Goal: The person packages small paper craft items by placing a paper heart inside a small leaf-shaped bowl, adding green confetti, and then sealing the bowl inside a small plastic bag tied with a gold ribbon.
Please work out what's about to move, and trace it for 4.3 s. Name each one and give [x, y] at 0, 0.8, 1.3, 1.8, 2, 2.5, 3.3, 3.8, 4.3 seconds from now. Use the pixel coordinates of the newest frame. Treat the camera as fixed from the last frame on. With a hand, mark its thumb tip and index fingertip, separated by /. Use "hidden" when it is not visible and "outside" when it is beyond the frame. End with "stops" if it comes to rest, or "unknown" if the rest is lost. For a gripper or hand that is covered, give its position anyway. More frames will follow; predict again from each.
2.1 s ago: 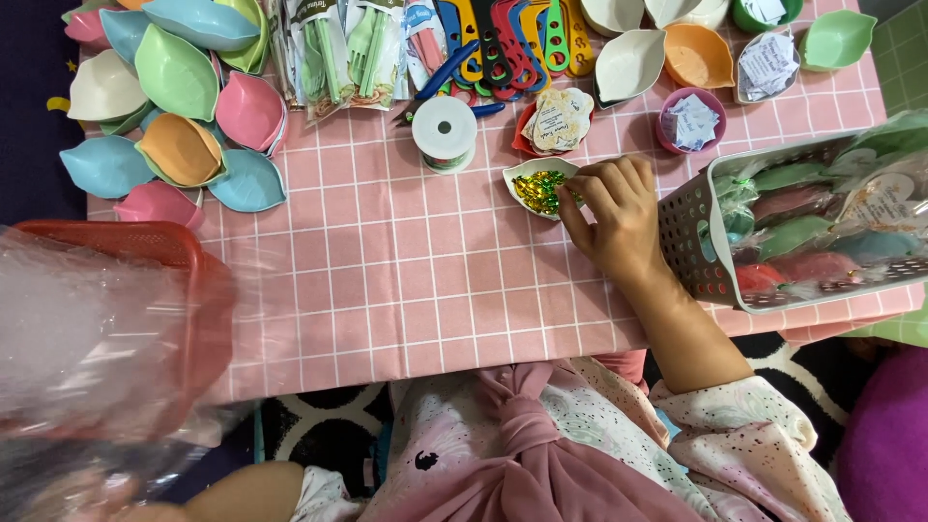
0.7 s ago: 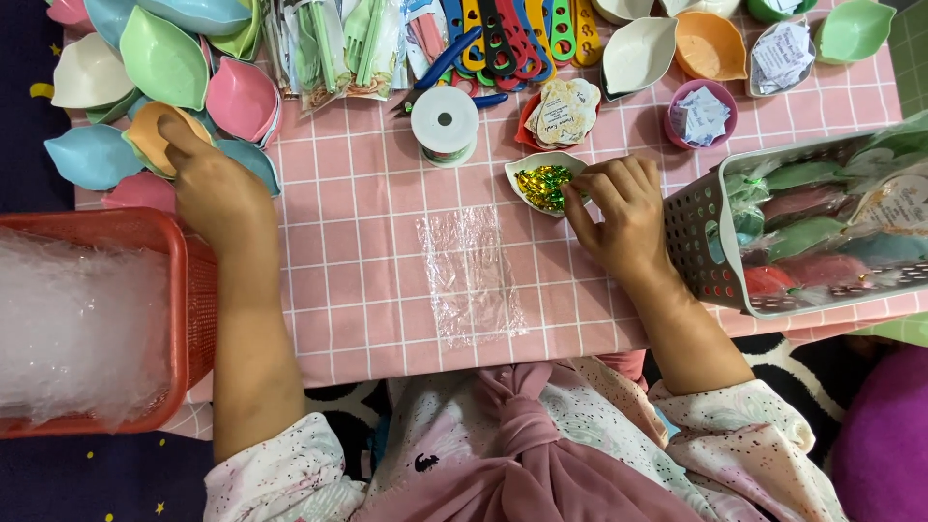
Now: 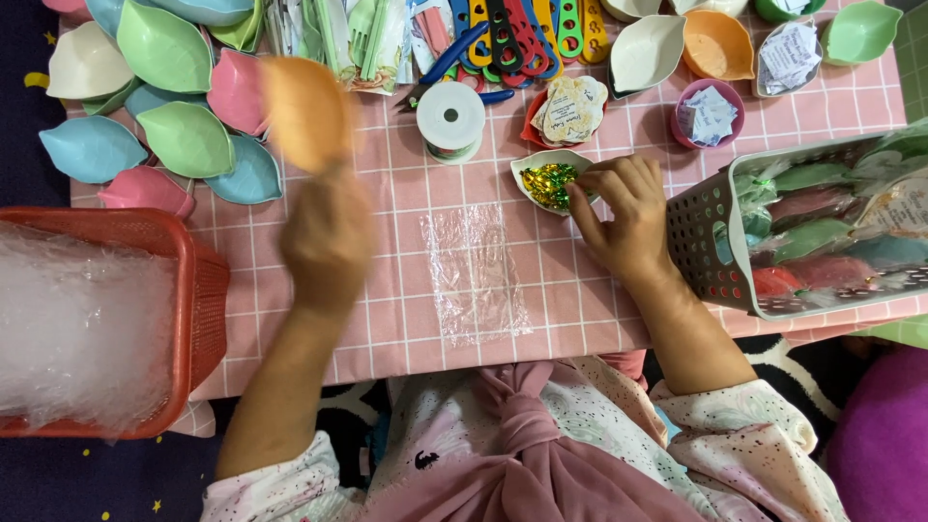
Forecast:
orange leaf-shaped bowl: [304, 112] [481, 219] [477, 223] [486, 210] [496, 212] [483, 195] [517, 162] [518, 156] [505, 197]
small clear plastic bag: [474, 273] [474, 273] [474, 273] [474, 273] [474, 273] [474, 273] [475, 272] [481, 282] [492, 283]
paper heart with printed text: [567, 110] [565, 105] [559, 116] [526, 153] [503, 198] [490, 188] [521, 157] [518, 151] [501, 197]
left hand: [341, 179]/[345, 179] [501, 262]/[496, 263] [449, 198]/[440, 187] [448, 199]/[443, 195] [459, 213]/[456, 205] [449, 215]/[448, 205] [449, 237]/[443, 221] [457, 227]/[466, 221] [478, 231]/[481, 229]
right hand: [572, 182]/[578, 187] [553, 127]/[591, 107] [571, 123]/[581, 120] [547, 140]/[536, 130] [508, 181]/[503, 178] [507, 175]/[513, 147] [541, 150]/[551, 135] [531, 133]/[531, 118] [504, 176]/[494, 156]

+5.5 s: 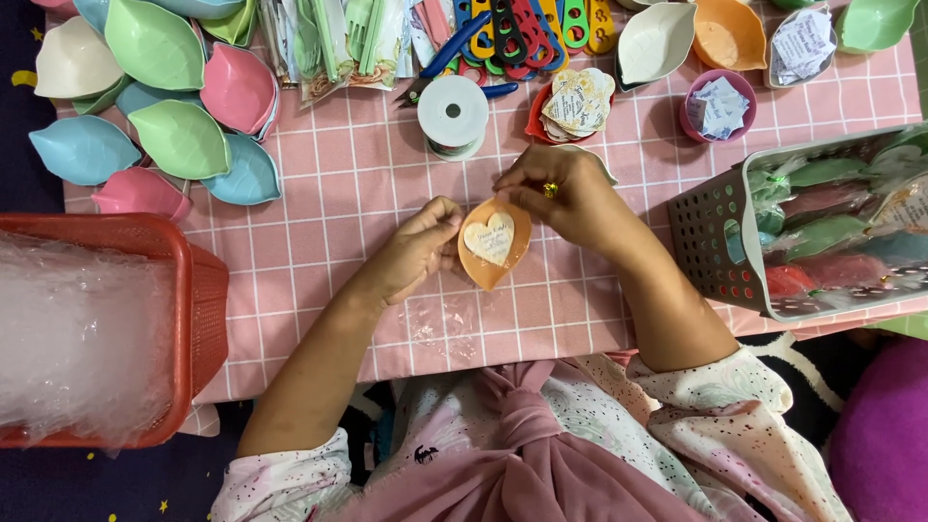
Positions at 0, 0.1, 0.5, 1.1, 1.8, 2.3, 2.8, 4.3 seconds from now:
orange leaf-shaped bowl: [493, 244] [493, 251] [482, 244] [472, 265] [483, 245] [481, 247] [476, 241] [475, 283]
small clear plastic bag: [467, 287] [467, 287] [463, 277] [462, 278] [480, 257] [483, 236] [477, 228] [475, 268]
paper heart with printed text: [490, 239] [490, 248] [482, 240] [469, 264] [483, 245] [480, 250] [474, 242] [469, 281]
left hand: [456, 218]/[460, 219] [457, 217]/[461, 218] [474, 239]/[486, 225] [471, 211]/[489, 209] [458, 190]/[480, 183] [471, 210]/[486, 182] [459, 201]/[477, 191] [476, 221]/[484, 222]
right hand: [503, 194]/[497, 187] [498, 203]/[491, 197] [494, 196]/[491, 191] [484, 236]/[477, 212] [489, 197]/[496, 196] [507, 180]/[508, 177] [512, 195]/[512, 181] [490, 232]/[488, 228]

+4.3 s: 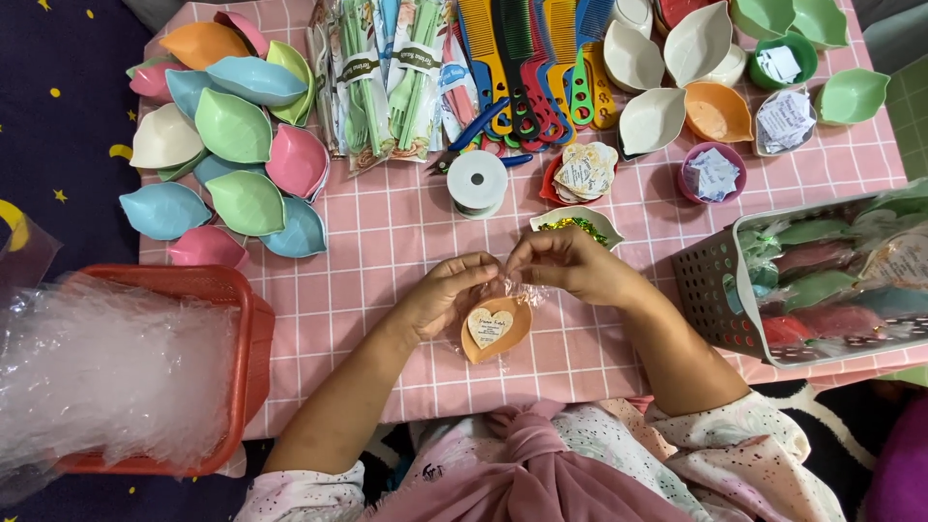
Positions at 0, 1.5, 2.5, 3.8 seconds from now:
orange leaf-shaped bowl: [496, 328] [524, 307] [529, 300] [523, 298]
small clear plastic bag: [496, 315] [517, 298] stops
paper heart with printed text: [490, 326] [520, 305] [525, 297] [521, 295]
left hand: [496, 272]/[504, 273] [488, 269]/[481, 241] [493, 265]/[493, 260] [493, 264]/[487, 258]
right hand: [510, 282]/[508, 279] [488, 278]/[492, 268] [502, 274]/[500, 272] [498, 263]/[509, 254]

